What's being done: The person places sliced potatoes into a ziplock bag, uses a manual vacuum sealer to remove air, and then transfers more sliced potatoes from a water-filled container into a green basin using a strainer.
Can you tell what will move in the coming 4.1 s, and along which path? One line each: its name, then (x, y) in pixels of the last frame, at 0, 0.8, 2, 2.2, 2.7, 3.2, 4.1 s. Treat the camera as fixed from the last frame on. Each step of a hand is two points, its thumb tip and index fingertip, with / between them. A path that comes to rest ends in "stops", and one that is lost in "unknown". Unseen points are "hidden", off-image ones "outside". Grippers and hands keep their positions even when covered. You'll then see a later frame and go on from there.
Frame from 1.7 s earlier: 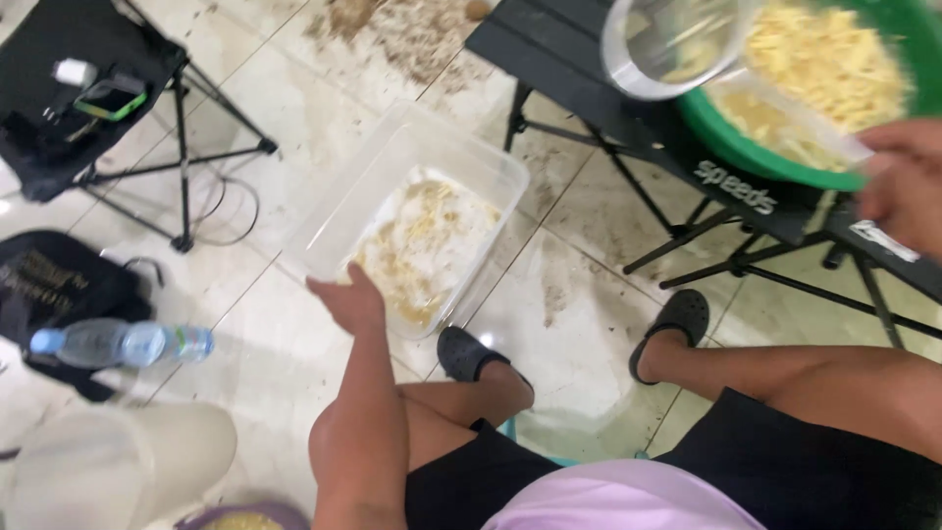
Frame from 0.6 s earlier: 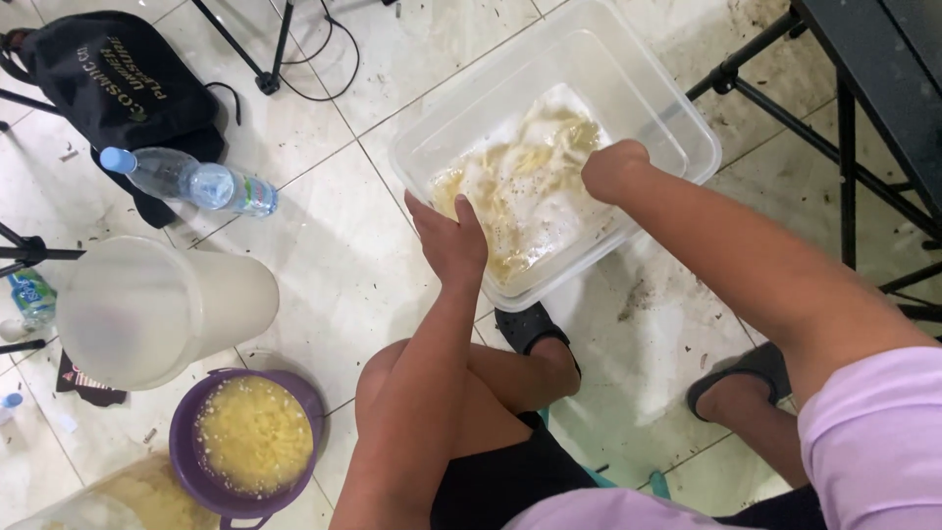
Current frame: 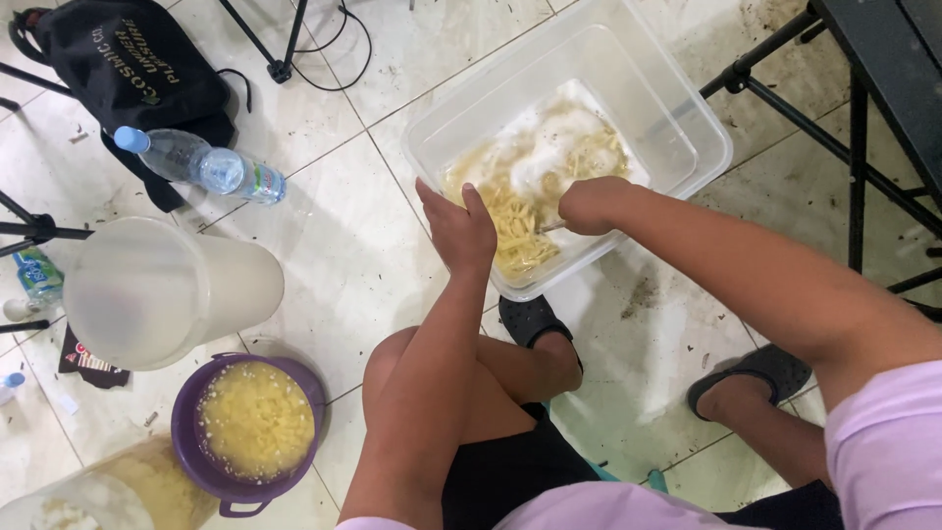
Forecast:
right hand: (572, 226)/(581, 226) (597, 241)/(616, 247) (595, 229)/(605, 236) (595, 229)/(607, 235) (588, 237)/(610, 241) (582, 236)/(611, 239) (614, 218)/(643, 225)

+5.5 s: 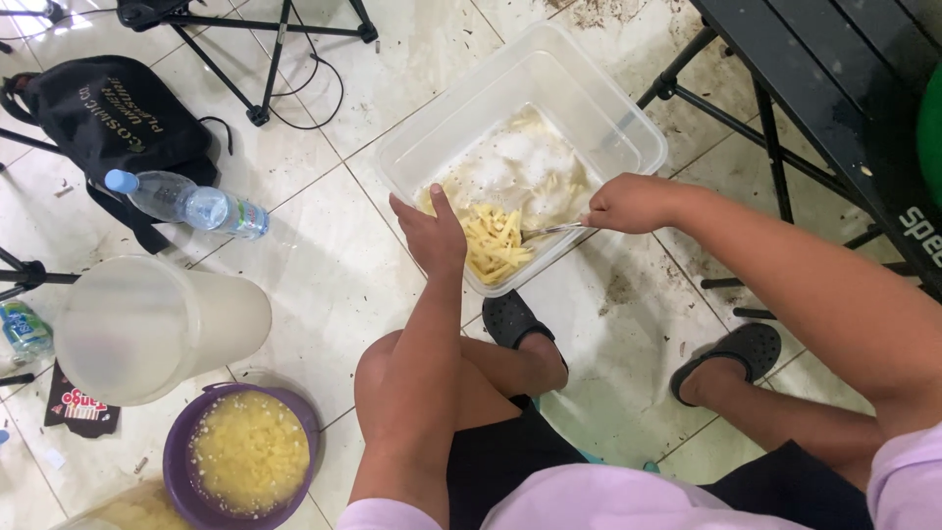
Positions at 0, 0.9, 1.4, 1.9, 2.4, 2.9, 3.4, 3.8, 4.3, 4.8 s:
metal strainer with long handle: (528, 234) (550, 211) (562, 199) stops
scoop of sliced potatoes: (493, 241) (512, 190) (528, 168) (528, 164) (529, 164) (528, 162) (529, 163) (529, 160) stops
left hand: (432, 190)/(391, 197) (433, 187)/(391, 198) (435, 188)/(391, 199) (437, 189)/(391, 199) (439, 190)/(390, 197) (443, 196)/(390, 197) (445, 200)/(390, 197) stops
right hand: (589, 219)/(614, 229) (620, 244)/(631, 262) (618, 245)/(624, 261) (615, 244)/(620, 261) (613, 246)/(620, 263) (612, 245)/(619, 263) (612, 245)/(620, 265) (612, 246)/(616, 262) (612, 247)/(613, 262) (615, 247)/(606, 263)

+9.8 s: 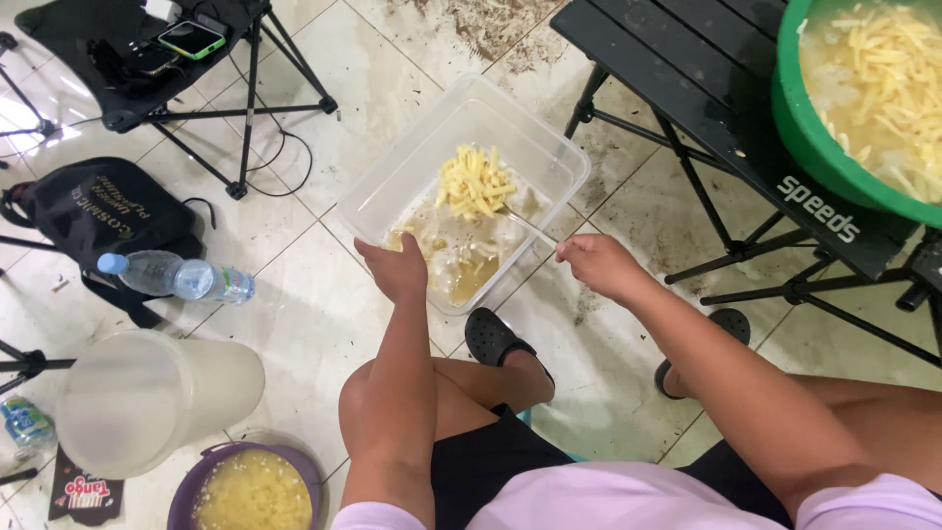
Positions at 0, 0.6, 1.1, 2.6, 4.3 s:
metal strainer with long handle: (509, 212) outside outside outside (941, 115)
scoop of sliced potatoes: (474, 181) outside outside hidden hidden
right hand: (563, 246)/(557, 260) outside outside outside outside

